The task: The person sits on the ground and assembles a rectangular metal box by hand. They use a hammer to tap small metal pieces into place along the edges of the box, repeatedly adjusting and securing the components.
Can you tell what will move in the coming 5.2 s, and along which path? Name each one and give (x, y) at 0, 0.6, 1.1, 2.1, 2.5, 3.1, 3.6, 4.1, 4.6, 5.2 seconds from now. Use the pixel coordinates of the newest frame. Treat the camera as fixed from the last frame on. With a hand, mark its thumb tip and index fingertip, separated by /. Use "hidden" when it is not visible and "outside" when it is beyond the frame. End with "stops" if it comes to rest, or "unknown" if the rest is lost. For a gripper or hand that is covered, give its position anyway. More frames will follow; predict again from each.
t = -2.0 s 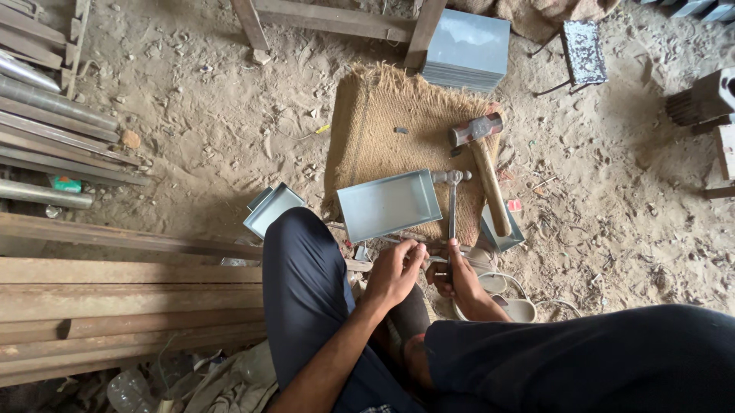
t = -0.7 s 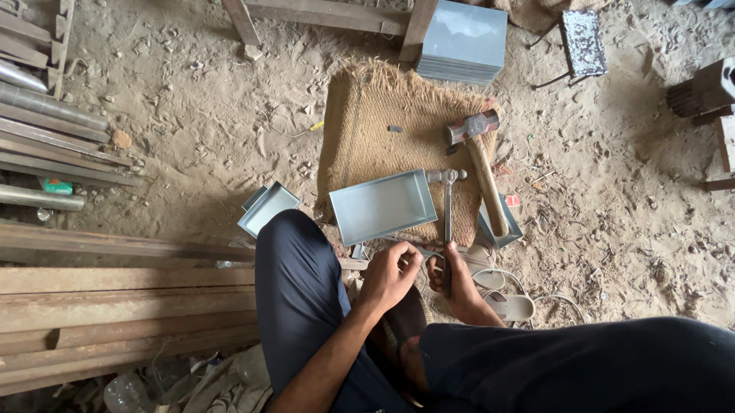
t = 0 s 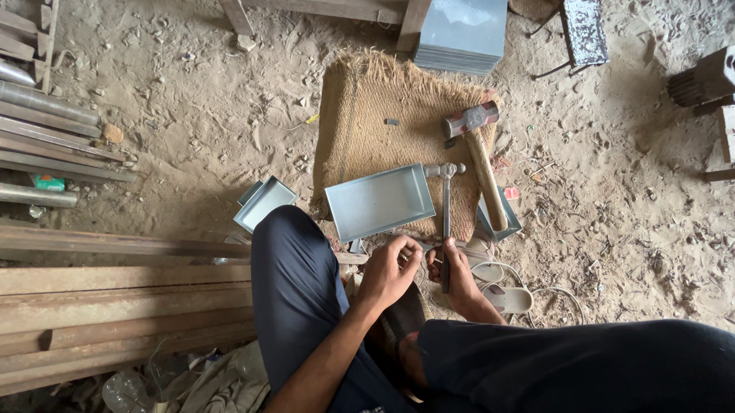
ball-peen hammer with metal handle: (447, 211) (448, 198) (444, 195) (517, 192) (471, 183) (497, 175) (490, 169) (497, 174) (501, 182) (455, 181)
right hand: (452, 238)/(433, 263) (450, 232)/(431, 250) (446, 225)/(421, 246) (517, 232)/(498, 245) (489, 218)/(478, 241) (503, 212)/(488, 231) (498, 211)/(484, 231) (506, 215)/(490, 234) (508, 222)/(490, 239) (484, 213)/(466, 235)

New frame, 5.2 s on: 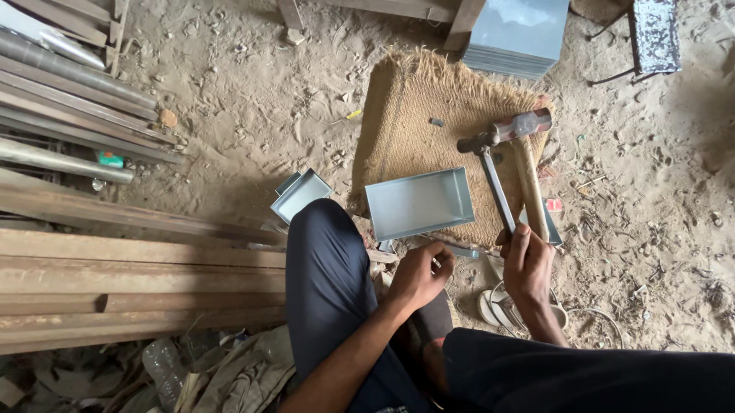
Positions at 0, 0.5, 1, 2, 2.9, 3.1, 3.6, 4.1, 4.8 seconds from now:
ball-peen hammer with metal handle: (496, 190) (507, 189) (477, 192) (461, 212) (460, 218) stops
left hand: (452, 261)/(446, 261) (452, 262)/(446, 264) (452, 262)/(449, 263) (453, 263)/(450, 263) (447, 253)/(452, 247) (449, 255)/(452, 250) (447, 257)/(449, 252) (446, 258)/(449, 253) (443, 254)/(444, 237)
right hand: (524, 226)/(501, 247) (520, 230)/(506, 252) (498, 225)/(490, 247) (475, 239)/(457, 249) (493, 244)/(457, 262) (490, 246)/(450, 269) (487, 246)/(455, 264) (485, 247)/(460, 263) (482, 247)/(461, 273)

